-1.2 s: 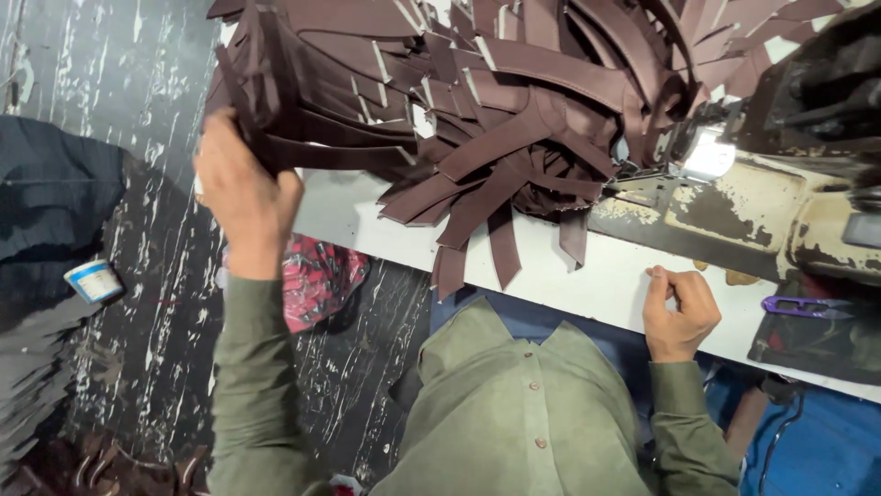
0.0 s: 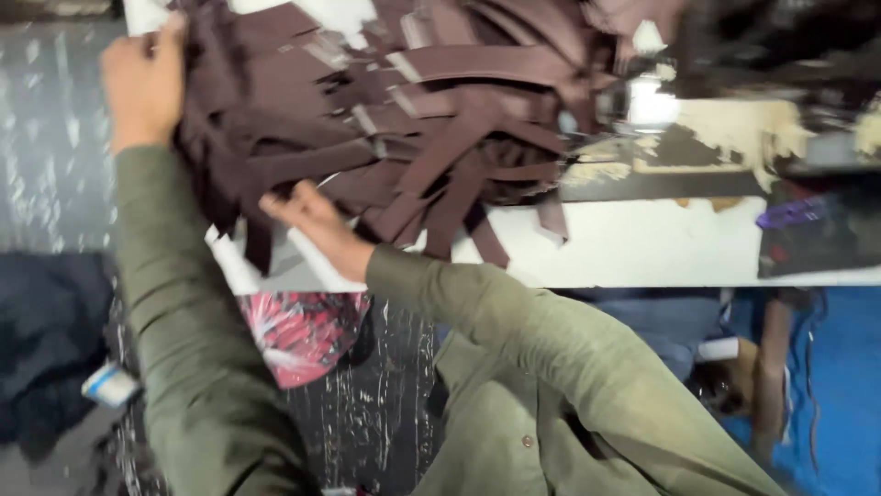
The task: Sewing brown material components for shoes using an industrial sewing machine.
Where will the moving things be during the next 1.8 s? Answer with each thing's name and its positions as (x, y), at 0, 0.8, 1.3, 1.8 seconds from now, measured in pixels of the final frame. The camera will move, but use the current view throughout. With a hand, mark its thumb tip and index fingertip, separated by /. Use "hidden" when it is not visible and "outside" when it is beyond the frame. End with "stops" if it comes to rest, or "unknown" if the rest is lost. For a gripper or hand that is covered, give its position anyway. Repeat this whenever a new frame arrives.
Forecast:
stack of brown fabric strips: (268, 117) (185, 216) (650, 304) (694, 230)
left hand: (172, 25)/(157, 35) (176, 317)/(181, 276) (615, 336)/(572, 266) (663, 309)/(626, 202)
right hand: (268, 202)/(290, 209) (232, 311)/(229, 275) (612, 374)/(568, 341) (685, 262)/(635, 263)

